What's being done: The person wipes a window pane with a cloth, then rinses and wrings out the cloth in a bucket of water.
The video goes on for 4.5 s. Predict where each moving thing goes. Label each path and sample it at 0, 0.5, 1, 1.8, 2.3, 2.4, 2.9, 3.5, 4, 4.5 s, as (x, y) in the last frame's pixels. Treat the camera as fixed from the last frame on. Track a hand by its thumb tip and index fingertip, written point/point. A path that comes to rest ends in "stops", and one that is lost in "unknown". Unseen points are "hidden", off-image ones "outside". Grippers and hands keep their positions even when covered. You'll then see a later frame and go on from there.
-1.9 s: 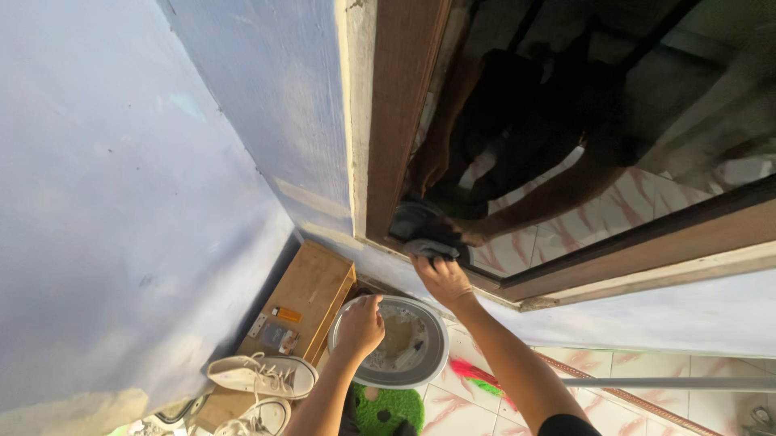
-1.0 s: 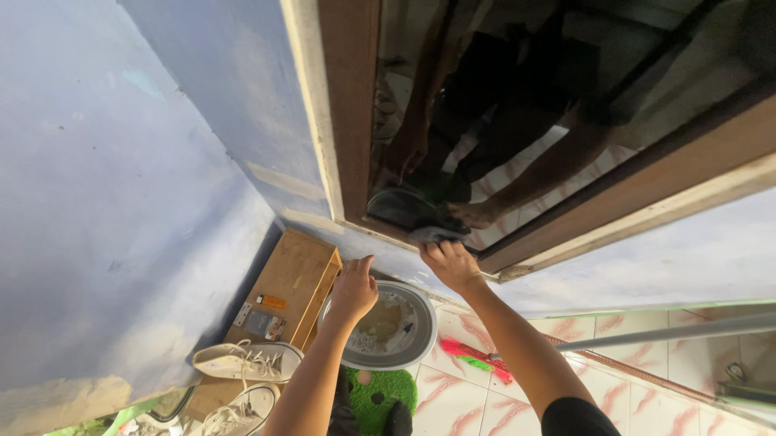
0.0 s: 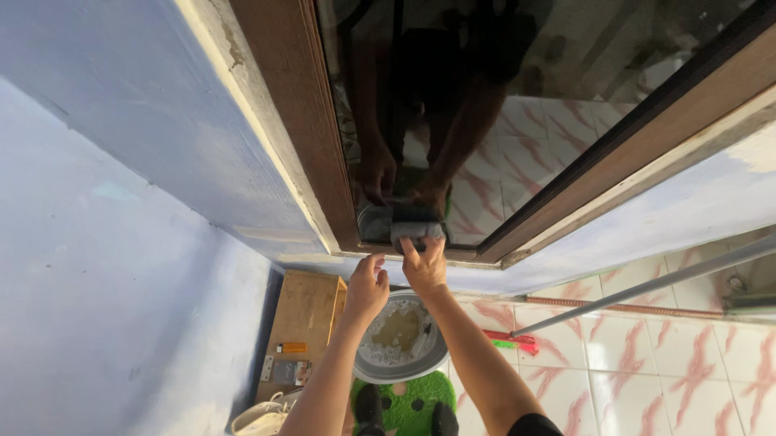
gray cloth with blue patch: (416, 234) (465, 250) (490, 221) (464, 236) (533, 153) (529, 161) (451, 247) (473, 219) (401, 210) (431, 152)
left hand: (383, 271)/(383, 256) (363, 272)/(362, 256) (363, 270)/(361, 252) (354, 275)/(351, 257) (352, 268)/(349, 249) (352, 269)/(349, 251) (341, 280)/(338, 264) (321, 262)/(320, 240) (286, 215)/(263, 181) (281, 191)/(249, 139)
right hand: (411, 252)/(404, 235) (461, 248)/(487, 253) (472, 226)/(510, 227) (462, 238)/(482, 241) (500, 143)/(577, 163) (497, 162)/(564, 165) (440, 246)/(466, 253) (457, 217)/(499, 222) (406, 236)/(378, 228) (442, 185)/(402, 164)

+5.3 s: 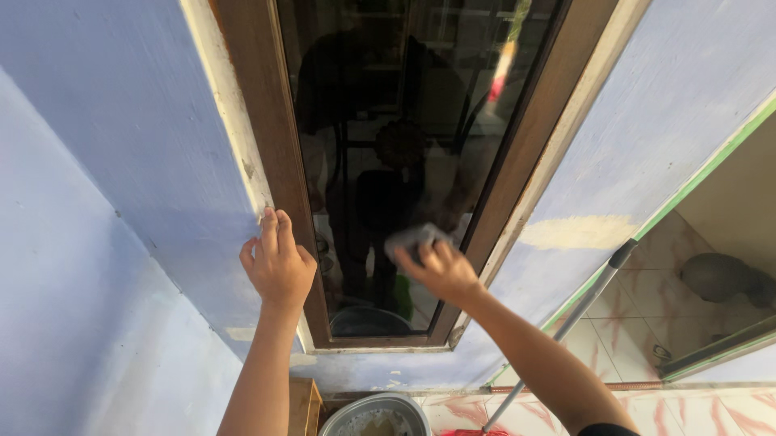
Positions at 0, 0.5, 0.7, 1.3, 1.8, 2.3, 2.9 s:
gray cloth with blue patch: (415, 241) (498, 16) (468, 135) outside (521, 24) (444, 233) (425, 307)
left hand: (282, 244)/(279, 214) (283, 234)/(279, 210) (287, 227)/(280, 191) (273, 235)/(265, 199) (287, 224)/(278, 184) (299, 257)/(289, 222) (307, 271)/(302, 237)
right hand: (423, 258)/(393, 249) (498, 75)/(495, 2) (450, 180)/(454, 133) (491, 6)/outside (522, 29)/(553, 6) (437, 247)/(459, 229) (420, 314)/(439, 308)

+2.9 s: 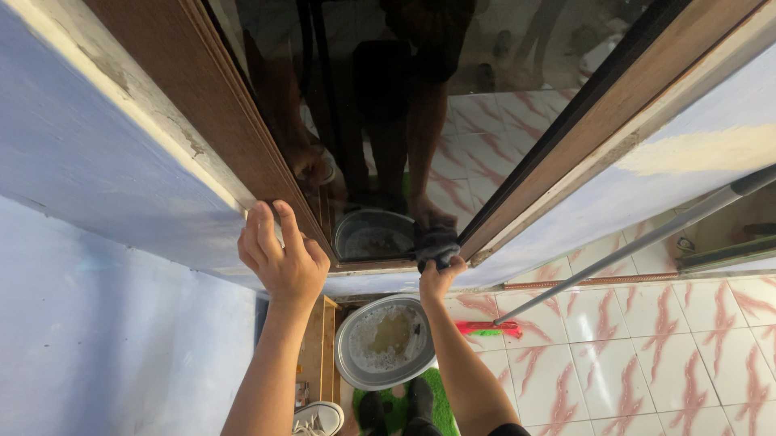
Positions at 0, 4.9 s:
left hand: (292, 238)/(277, 200) outside

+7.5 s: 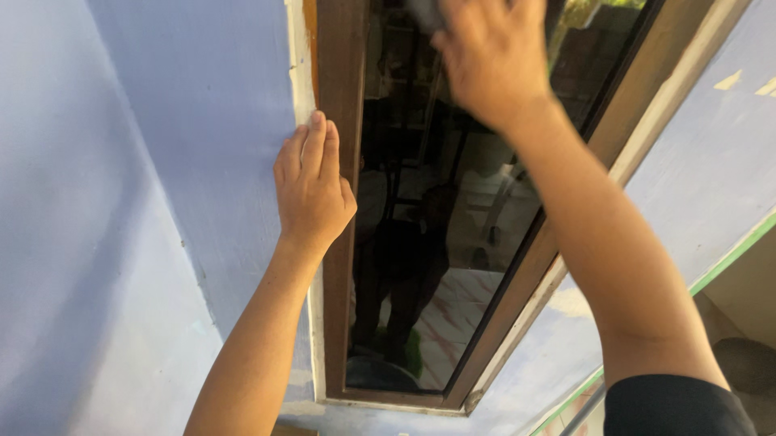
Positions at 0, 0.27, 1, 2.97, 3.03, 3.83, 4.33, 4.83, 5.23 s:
gray cloth with blue patch: hidden (380, 230) (394, 200) (507, 57) (466, 130) (423, 222) (400, 272) (390, 282) (384, 289)
left hand: (329, 171)/(329, 123) (322, 172)/(324, 125) (322, 177)/(325, 128) (322, 209)/(328, 166) (322, 208)/(328, 166) (320, 206)/(325, 171) (317, 207)/(321, 172) (308, 210)/(311, 167) (307, 235)/(309, 191)

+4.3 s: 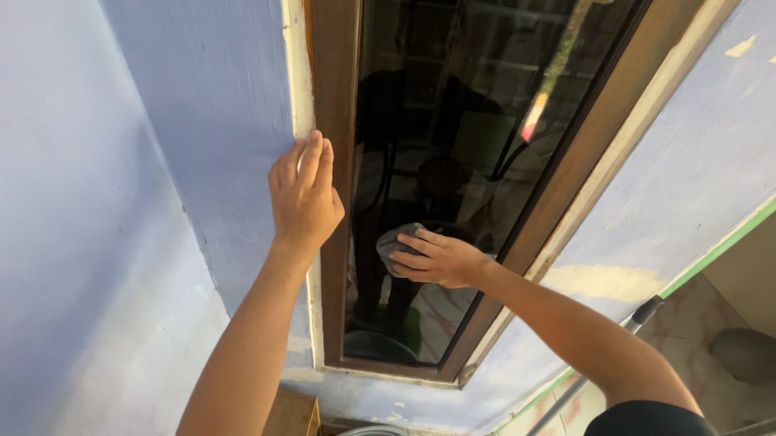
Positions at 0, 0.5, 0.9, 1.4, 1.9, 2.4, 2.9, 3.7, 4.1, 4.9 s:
gray cloth with blue patch: (399, 247) (389, 257) (382, 263) (482, 19) (418, 271) (581, 18) (459, 256) (536, 111) (484, 143) (403, 195)
left hand: (319, 177)/(325, 141) (311, 179)/(315, 135) (308, 205)/(312, 160) (306, 205)/(312, 162) (310, 203)/(319, 161) (311, 202)/(322, 163) (312, 205)/(320, 165) (309, 196)/(320, 162) (311, 199)/(324, 167) (318, 200)/(331, 167)
right hand: (430, 270)/(392, 263) (445, 52)/(416, 29) (401, 285)/(370, 279) (503, 63)/(473, 20) (434, 291)/(407, 283) (572, 33)/outside (440, 278)/(452, 252) (509, 152)/(521, 115) unknown

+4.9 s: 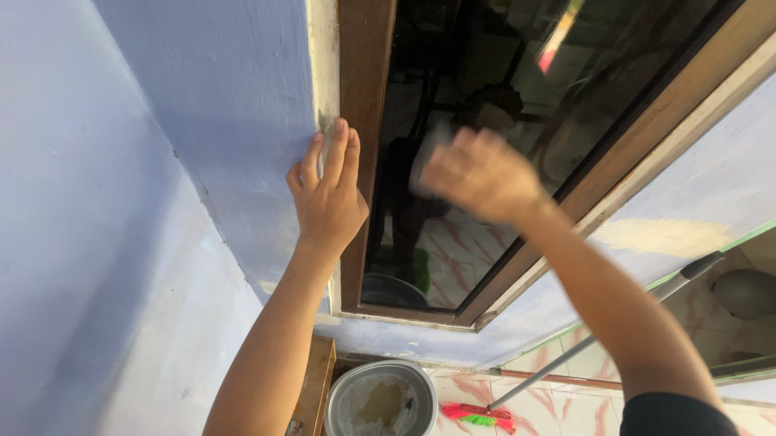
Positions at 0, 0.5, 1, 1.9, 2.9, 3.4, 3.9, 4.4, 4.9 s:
gray cloth with blue patch: (433, 157) (424, 177) (409, 293) (433, 333) (415, 328) (419, 324) (415, 308) stops
left hand: (338, 170)/(352, 132) (345, 185)/(361, 148) (341, 293)/(352, 258) (411, 334)/(408, 328) (421, 341)/(399, 316) (396, 328)/(395, 312) (394, 315)/(388, 303) (401, 301)/(389, 298) (405, 302)/(396, 299)
right hand: (461, 172)/(426, 166) (415, 203)/(397, 196) (424, 312)/(403, 304) (450, 336)/(449, 313) (430, 334)/(430, 322) (441, 336)/(451, 322) (437, 317)/(443, 307) (440, 301)/(443, 300) (440, 301)/(445, 297)

